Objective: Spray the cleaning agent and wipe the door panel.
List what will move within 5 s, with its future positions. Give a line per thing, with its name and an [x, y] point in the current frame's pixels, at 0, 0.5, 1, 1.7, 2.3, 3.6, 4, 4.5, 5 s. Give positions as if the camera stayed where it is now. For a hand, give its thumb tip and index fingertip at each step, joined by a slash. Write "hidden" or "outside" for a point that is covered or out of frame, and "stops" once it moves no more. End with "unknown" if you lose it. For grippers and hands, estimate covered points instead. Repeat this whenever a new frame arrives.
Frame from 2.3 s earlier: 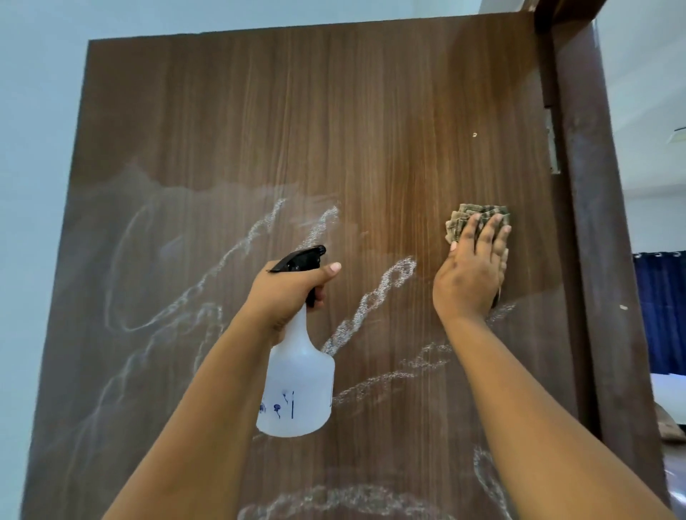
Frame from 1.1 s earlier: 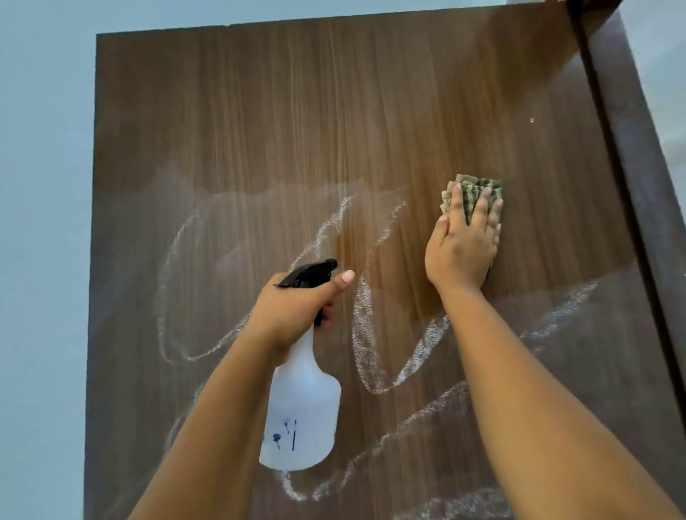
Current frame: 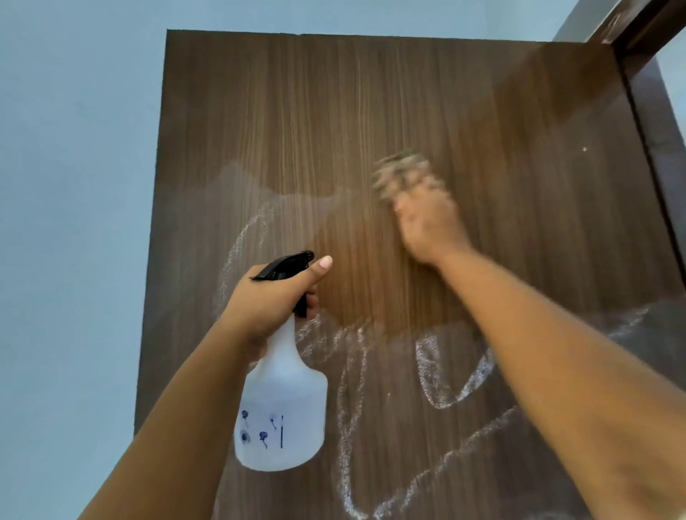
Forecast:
white spray bottle with black trigger: [281, 382] [231, 412] [174, 425] [162, 406] [100, 427] [61, 376] [53, 389] [62, 385] [61, 414]
folded brown checked cloth: [404, 180] [378, 209] [268, 327] [225, 304] [217, 233] [166, 272] [215, 111] [189, 136] [286, 243]
left hand: [327, 259]/[320, 271] [284, 288]/[272, 304] [235, 291]/[230, 302] [219, 272]/[218, 282] [175, 286]/[165, 299] [122, 255]/[128, 259] [102, 273]/[110, 269] [114, 271]/[124, 278] [104, 288]/[121, 303]
right hand: [402, 207]/[391, 182] [362, 238]/[363, 201] [254, 368]/[223, 344] [234, 324]/[223, 317] [225, 261]/[190, 227] [158, 296]/[145, 278] [206, 131]/[199, 91] [190, 156]/[181, 119] [279, 273]/[291, 233]

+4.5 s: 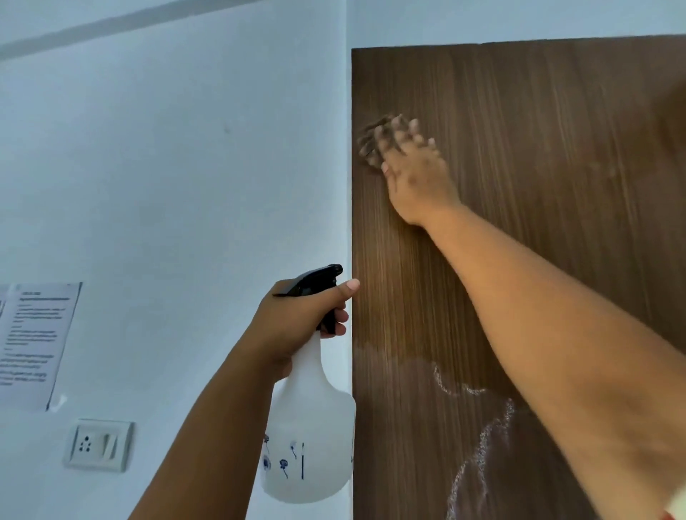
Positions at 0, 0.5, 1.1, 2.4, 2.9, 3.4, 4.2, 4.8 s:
white spray bottle with black trigger: [307, 401] [316, 434] [313, 495] outside outside outside outside outside
folded brown checked cloth: [388, 145] [502, 256] [412, 321] [427, 397] [513, 392] outside outside outside
left hand: [352, 281]/[345, 289] [354, 299]/[352, 316] [341, 350]/[333, 348] [397, 405]/[390, 413] [497, 437]/[486, 437] [628, 444]/[597, 460] outside outside
right hand: [388, 165]/[380, 129] [492, 289]/[507, 246] [419, 369]/[415, 314] [447, 441]/[426, 389] [525, 452]/[510, 391] outside outside outside

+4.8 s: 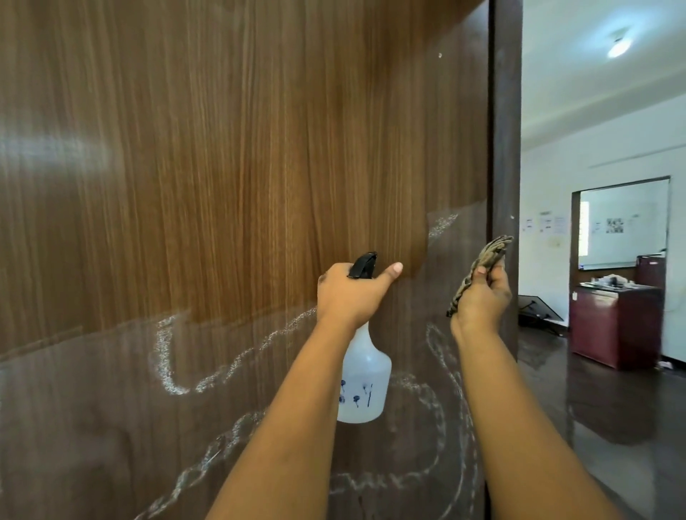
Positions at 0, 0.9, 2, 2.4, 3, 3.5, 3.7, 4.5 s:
white spray bottle with black trigger: [363, 355] [354, 333] [341, 370] [335, 381] [326, 399] [305, 418] [290, 421] [239, 466]
folded brown checked cloth: [483, 268] [477, 200] [466, 233] [405, 269] [452, 291] [457, 280] [373, 289] [401, 264]
left hand: [398, 260]/[370, 292] [398, 242]/[368, 268] [376, 280]/[356, 302] [372, 292]/[354, 308] [360, 313]/[341, 326] [338, 330]/[320, 347] [322, 332]/[305, 349] [283, 353]/[269, 376]
right hand: [479, 268]/[493, 254] [466, 212]/[476, 183] [456, 246]/[468, 219] [396, 293]/[403, 262] [434, 304]/[457, 287] [445, 290]/[469, 281] [359, 312]/[377, 283] [384, 276]/[415, 260]

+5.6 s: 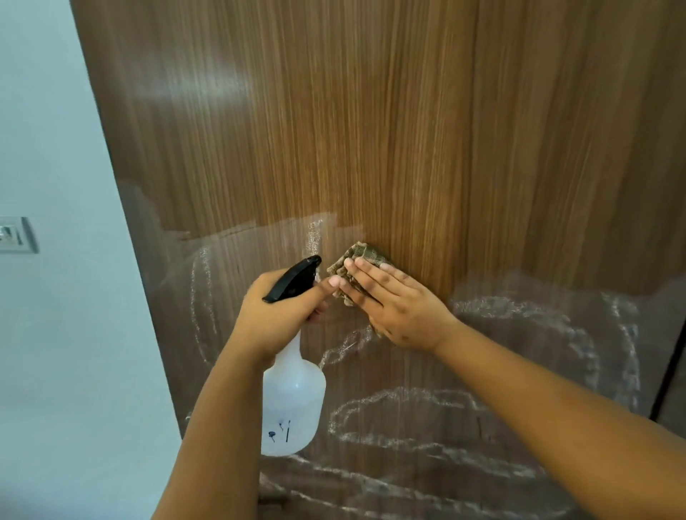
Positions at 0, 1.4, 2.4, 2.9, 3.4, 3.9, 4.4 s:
white spray bottle with black trigger: [290, 373] [192, 374] [93, 368] [45, 382] [20, 376] [10, 375] [47, 373]
folded brown checked cloth: [360, 271] [263, 329] [212, 137] [217, 145] [184, 203] [103, 111] [149, 257]
left hand: [335, 278]/[322, 293] [233, 288]/[231, 295] [131, 278]/[142, 293] [69, 277]/[101, 301] [29, 270]/[77, 289] [28, 263]/[67, 283] [75, 265]/[106, 275]
right hand: [368, 308]/[344, 278] [273, 351]/[243, 326] [215, 165]/[205, 121] [213, 175]/[210, 130] [183, 235]/[172, 192] [127, 144]/[87, 100] [155, 298]/[137, 255]

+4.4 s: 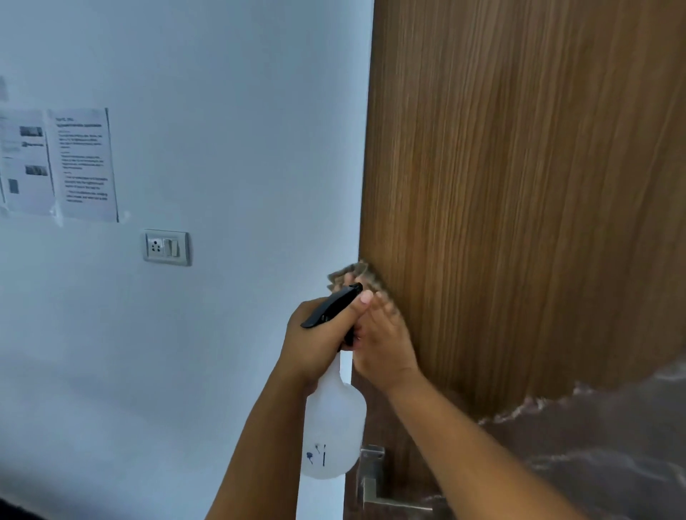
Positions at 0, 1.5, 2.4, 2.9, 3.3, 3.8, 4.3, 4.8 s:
white spray bottle with black trigger: [333, 396] [408, 414] [590, 439] outside outside outside outside outside
folded brown checked cloth: [358, 285] [603, 346] outside outside [655, 331] outside outside outside
left hand: [365, 294]/[367, 303] [451, 334]/[445, 349] [639, 361]/[619, 373] outside outside outside outside outside
right hand: [356, 325]/[352, 283] [587, 361]/[610, 333] outside outside [660, 374]/[654, 335] outside outside outside

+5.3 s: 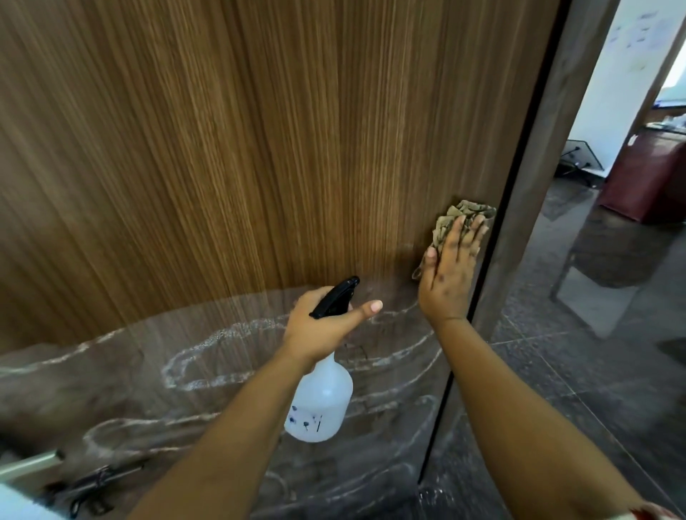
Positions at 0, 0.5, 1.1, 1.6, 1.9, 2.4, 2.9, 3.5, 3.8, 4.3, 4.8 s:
white spray bottle with black trigger: [322, 373] [293, 354] [307, 356] [301, 378] [278, 392] [250, 437] [219, 449] [169, 460] [142, 474] [50, 516] outside
folded brown checked cloth: [459, 228] [330, 246] [453, 264] [442, 280] [325, 279] [372, 247] [288, 289] [205, 333] [150, 209] [50, 284] [6, 354]
left hand: [379, 302]/[347, 320] [336, 284]/[312, 297] [359, 289]/[333, 295] [349, 309]/[326, 316] [324, 314]/[305, 323] [280, 352]/[270, 376] [255, 360]/[238, 388] [205, 365]/[196, 386] [177, 377]/[163, 407] [91, 400]/[81, 421] outside
right hand: [435, 246]/[464, 219] [313, 282]/[317, 244] [445, 255]/[471, 261] [429, 274]/[457, 275] [326, 310]/[318, 273] [344, 270]/[369, 236] [290, 324]/[272, 290] [224, 355]/[183, 337] [175, 251]/[130, 211] [91, 314]/[27, 288] [52, 369]/outside

